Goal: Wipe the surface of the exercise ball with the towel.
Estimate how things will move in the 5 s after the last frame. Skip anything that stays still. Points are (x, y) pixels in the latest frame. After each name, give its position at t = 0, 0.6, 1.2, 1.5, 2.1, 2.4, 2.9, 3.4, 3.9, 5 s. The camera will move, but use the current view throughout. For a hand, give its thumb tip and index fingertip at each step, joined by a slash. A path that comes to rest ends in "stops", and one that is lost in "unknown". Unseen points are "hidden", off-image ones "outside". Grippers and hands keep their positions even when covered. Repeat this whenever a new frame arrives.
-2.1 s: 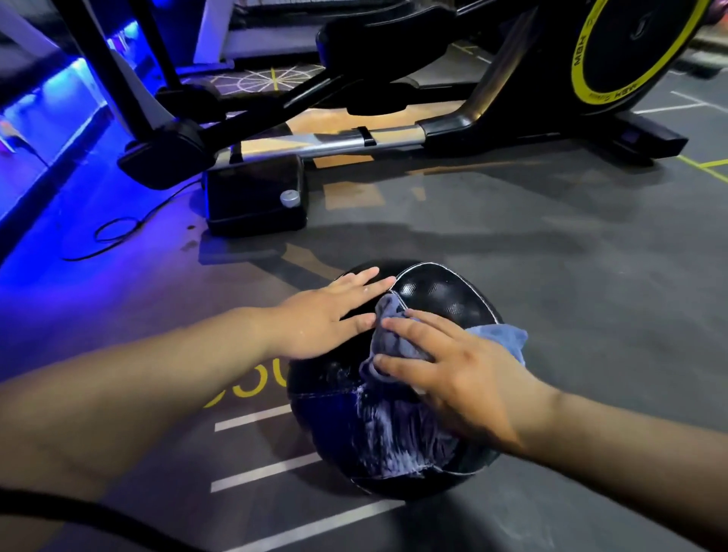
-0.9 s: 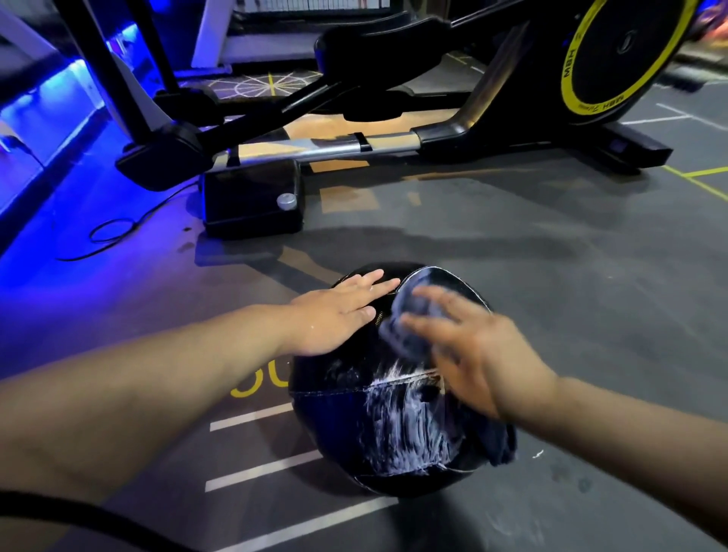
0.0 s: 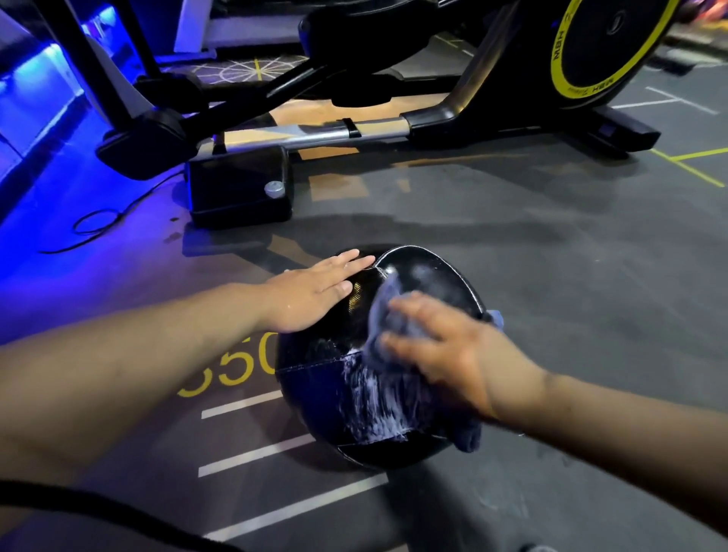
black exercise ball with white stitching: (383, 357) (374, 356) (351, 360) (336, 364) (336, 366) (336, 372) (321, 387) (299, 383) (293, 402) (293, 393)
blue-gray towel: (412, 336) (402, 350) (392, 354) (392, 339) (394, 333) (391, 295) (376, 283) (323, 346) (297, 331) (312, 311)
left hand: (347, 283)/(372, 257) (346, 268)/(360, 257) (318, 294)/(337, 277) (277, 308)/(293, 286) (268, 292)/(272, 296) (268, 345)/(278, 360) (323, 310)/(326, 275) (278, 305)/(282, 281) (278, 366)/(274, 303) (300, 357)/(281, 275)
right hand: (415, 372)/(384, 345) (409, 392)/(367, 365) (423, 356)/(388, 339) (412, 332)/(379, 319) (416, 322)/(378, 311) (402, 289)/(366, 283) (402, 282)/(379, 273) (369, 330)/(337, 307) (307, 329)/(294, 305) (323, 340)/(298, 323)

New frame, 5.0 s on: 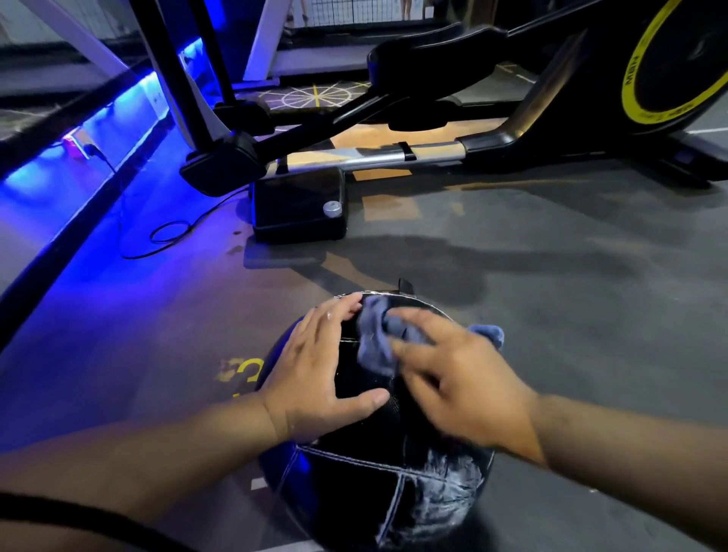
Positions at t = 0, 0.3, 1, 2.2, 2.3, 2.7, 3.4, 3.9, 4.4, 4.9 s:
black exercise ball with white stitching: (374, 423) (374, 423) (361, 421) (367, 420) (368, 418) (366, 418) (377, 419) (376, 416) (384, 409) (387, 414)
blue-gray towel: (394, 339) (393, 348) (438, 317) (371, 323) (360, 321) (408, 318) (403, 364) (371, 381) (400, 331) (436, 298)
left hand: (383, 387)/(364, 300) (362, 343)/(351, 350) (389, 381)/(387, 318) (359, 337)/(335, 303) (332, 349)/(299, 315) (377, 345)/(417, 335) (370, 440)/(384, 295) (355, 439)/(371, 298) (358, 421)/(366, 311) (361, 434)/(368, 323)
right hand: (406, 371)/(378, 351) (404, 366)/(405, 298) (458, 276)/(438, 246) (365, 366)/(365, 290) (381, 351)/(370, 293) (373, 367)/(381, 280) (391, 391)/(377, 337) (383, 393)/(353, 356) (410, 318)/(392, 289) (439, 294)/(427, 278)

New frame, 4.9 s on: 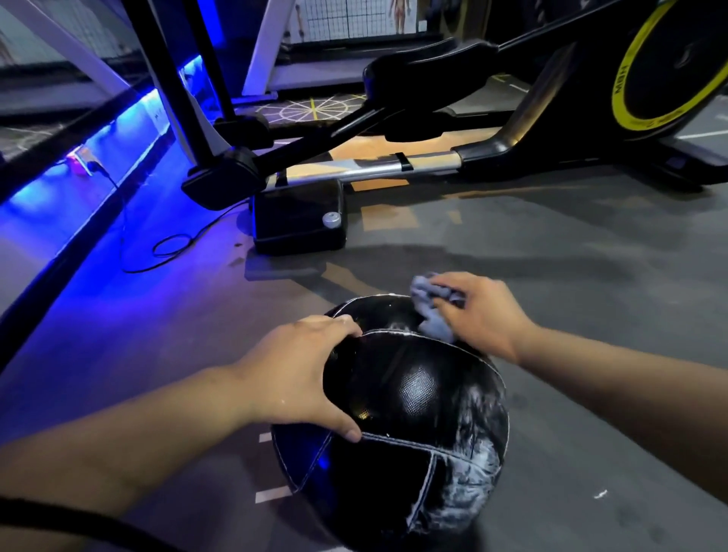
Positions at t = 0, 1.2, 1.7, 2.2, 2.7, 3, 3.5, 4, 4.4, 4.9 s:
black exercise ball with white stitching: (389, 423) (330, 440) (342, 462) (345, 460) (346, 458) (339, 465) (343, 470) (349, 465) (355, 456) (352, 442)
blue-gray towel: (435, 307) (328, 319) (360, 323) (344, 395) (412, 360) (340, 366) (306, 405) (298, 425) (442, 361) (424, 360)
left hand: (364, 444)/(368, 333) (237, 452)/(248, 369) (271, 463)/(276, 381) (263, 458)/(266, 387) (260, 468)/(266, 387) (248, 485)/(252, 401) (257, 491)/(260, 403) (268, 460)/(261, 395) (285, 448)/(286, 378) (279, 426)/(284, 362)
right hand: (437, 303)/(425, 288) (331, 307)/(312, 294) (371, 315)/(359, 295) (353, 392)/(328, 359) (405, 361)/(394, 338) (350, 361)/(330, 332) (323, 395)/(299, 371) (290, 454)/(268, 412) (450, 361)/(431, 337) (433, 364)/(426, 328)

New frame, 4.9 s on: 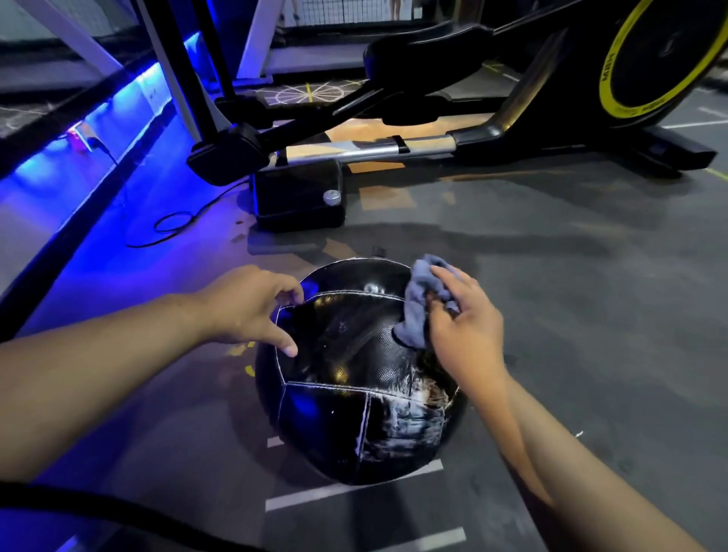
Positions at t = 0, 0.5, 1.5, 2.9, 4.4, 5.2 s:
black exercise ball with white stitching: (362, 371) (360, 367) (359, 364) (356, 369) (346, 374) (358, 397)
blue-gray towel: (425, 299) (424, 305) (360, 326) (360, 368) (305, 394) (420, 306)
left hand: (298, 354)/(300, 304) (288, 348)/(290, 303) (283, 346)/(285, 303) (287, 358)/(275, 314) (317, 283)/(312, 279) (344, 405)/(359, 325)
right hand: (434, 302)/(428, 272) (438, 307)/(429, 277) (376, 332)/(358, 305) (361, 377)/(344, 354) (285, 425)/(265, 407) (428, 300)/(406, 291)

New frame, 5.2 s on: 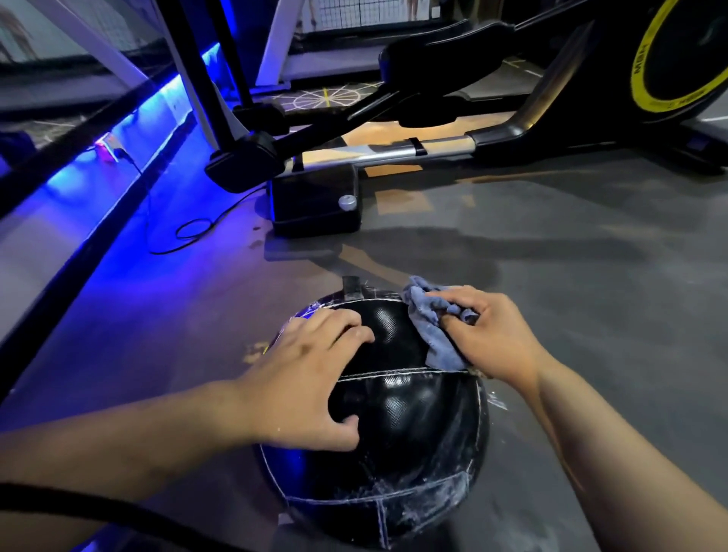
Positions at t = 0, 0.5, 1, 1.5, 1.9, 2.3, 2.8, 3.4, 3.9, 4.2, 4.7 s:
black exercise ball with white stitching: (370, 419) (331, 432) (331, 421) (349, 425) (347, 432) (352, 430) (353, 432) (371, 424) (359, 416) (362, 413) (365, 411)
blue-gray towel: (437, 321) (380, 408) (387, 368) (414, 340) (374, 360) (468, 367) (397, 349) (435, 338) (358, 374) (379, 381) (390, 373)
left hand: (354, 428)/(371, 341) (275, 352)/(289, 312) (324, 366)/(314, 311) (347, 375)/(330, 316) (346, 378)/(328, 321) (351, 378)/(331, 322) (356, 370)/(338, 312) (349, 358)/(346, 322) (318, 340)/(327, 314) (339, 316)/(332, 305) (337, 314)/(327, 308)
right hand: (446, 315)/(421, 305) (381, 420)/(382, 396) (412, 357)/(392, 335) (425, 337)/(405, 318) (394, 384)/(362, 353) (464, 353)/(469, 362) (397, 347)/(381, 316) (446, 332)/(420, 308) (336, 406)/(320, 374) (349, 396)/(348, 371) (372, 388)/(368, 356)

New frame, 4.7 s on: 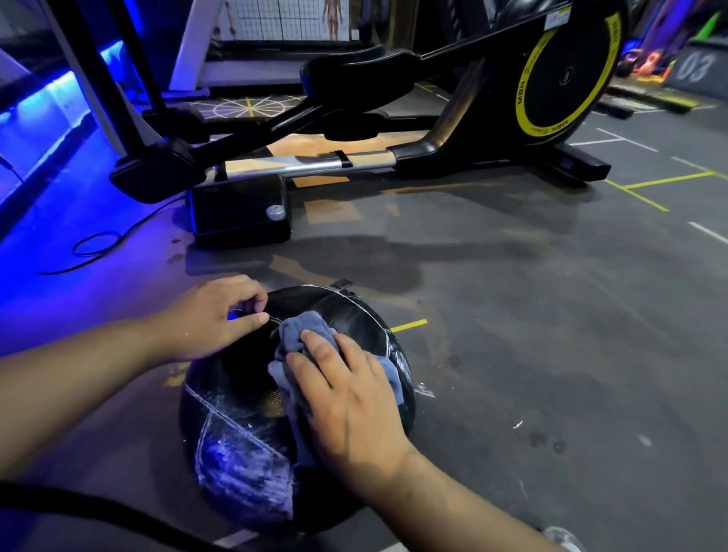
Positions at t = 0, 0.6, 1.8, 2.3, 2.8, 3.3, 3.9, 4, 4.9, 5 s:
black exercise ball with white stitching: (298, 410) (303, 384) (299, 379) (300, 380) (299, 379) (294, 378) stops
blue-gray towel: (320, 369) (335, 300) (347, 349) (327, 361) (359, 365) (363, 398) (400, 370) (412, 339) (341, 381) (304, 419)
left hand: (265, 319)/(255, 314) (285, 340)/(299, 303) (274, 313)/(296, 293) (271, 303)/(301, 295) (272, 322)/(293, 306) (261, 337)/(279, 299) (279, 328)/(278, 294) (279, 324)/(279, 291) (274, 326)/(273, 294) (273, 326)/(272, 295)
right hand: (302, 385)/(297, 355) (348, 299)/(327, 277) (362, 332)/(346, 312) (347, 336)/(329, 316) (373, 343)/(360, 318) (383, 385)/(365, 362) (414, 340)/(406, 332) (428, 322)/(427, 302) (318, 429)/(306, 399) (308, 458)/(282, 435)

